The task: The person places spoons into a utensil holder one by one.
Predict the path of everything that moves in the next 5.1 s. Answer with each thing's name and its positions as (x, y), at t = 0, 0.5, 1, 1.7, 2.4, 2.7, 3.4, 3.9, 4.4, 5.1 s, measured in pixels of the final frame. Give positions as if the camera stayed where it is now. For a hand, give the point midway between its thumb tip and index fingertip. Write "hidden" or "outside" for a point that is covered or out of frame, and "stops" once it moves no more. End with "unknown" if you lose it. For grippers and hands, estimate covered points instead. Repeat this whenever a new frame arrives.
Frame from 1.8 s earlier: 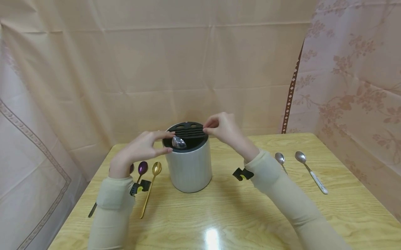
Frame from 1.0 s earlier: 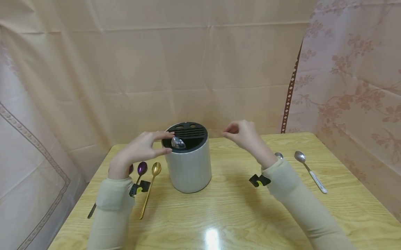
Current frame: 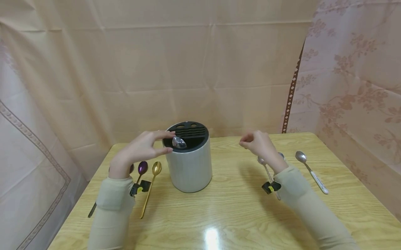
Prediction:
right hand: (240, 143) (248, 147) (254, 151) (262, 159) (268, 168) (268, 170) (268, 171) stops

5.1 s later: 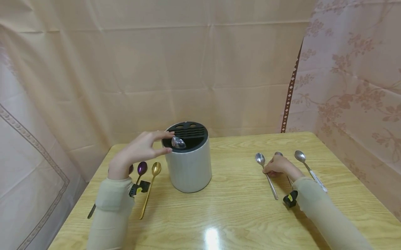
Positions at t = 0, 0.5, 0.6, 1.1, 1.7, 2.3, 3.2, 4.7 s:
silver spoon: (267, 174) (267, 174) (267, 174) (267, 173) (267, 170) (264, 167) (257, 159) (235, 145)
right hand: (266, 173) (266, 172) (266, 172) (267, 171) (266, 168) (263, 163) (256, 155) (234, 142)

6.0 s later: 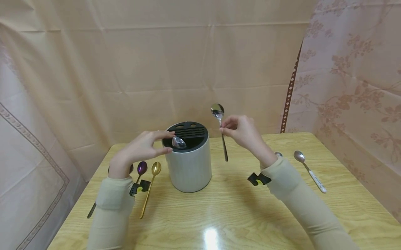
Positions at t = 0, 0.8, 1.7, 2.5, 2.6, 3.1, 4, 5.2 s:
silver spoon: (222, 131) (216, 126) (208, 115) (200, 110) (199, 112) (198, 115) (200, 119) (200, 125)
right hand: (221, 130) (214, 124) (207, 114) (199, 109) (198, 110) (197, 112) (199, 117) (200, 127)

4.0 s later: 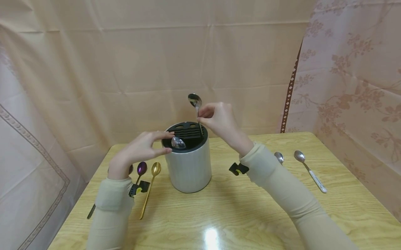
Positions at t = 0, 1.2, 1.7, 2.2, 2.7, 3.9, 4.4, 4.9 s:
silver spoon: (199, 120) (199, 126) (198, 130) (180, 142) stops
right hand: (198, 118) (199, 127) (201, 130) (214, 128) (224, 131) (239, 139) (248, 144) (258, 148)

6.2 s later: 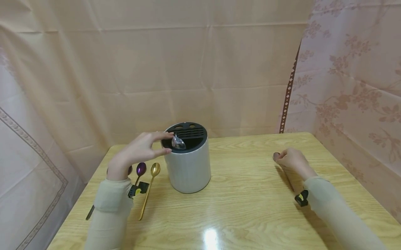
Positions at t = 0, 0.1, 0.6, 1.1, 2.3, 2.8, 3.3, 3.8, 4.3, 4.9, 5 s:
right hand: (277, 161) (279, 162) (284, 167) (284, 168) (283, 168) (283, 169) (282, 168) (282, 169) (281, 168) stops

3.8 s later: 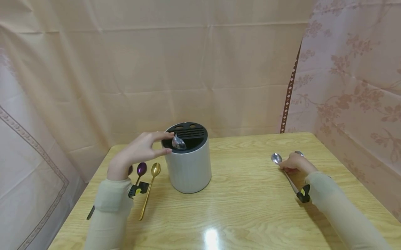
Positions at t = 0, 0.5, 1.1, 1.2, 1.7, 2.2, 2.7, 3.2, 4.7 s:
silver spoon: (284, 173) (285, 172) (284, 170) (284, 170) (284, 167) (280, 164) (274, 160) (271, 158) (250, 146)
right hand: (283, 169) (282, 168) (283, 166) (283, 166) (282, 163) (277, 158) (271, 154) (267, 152) (249, 141)

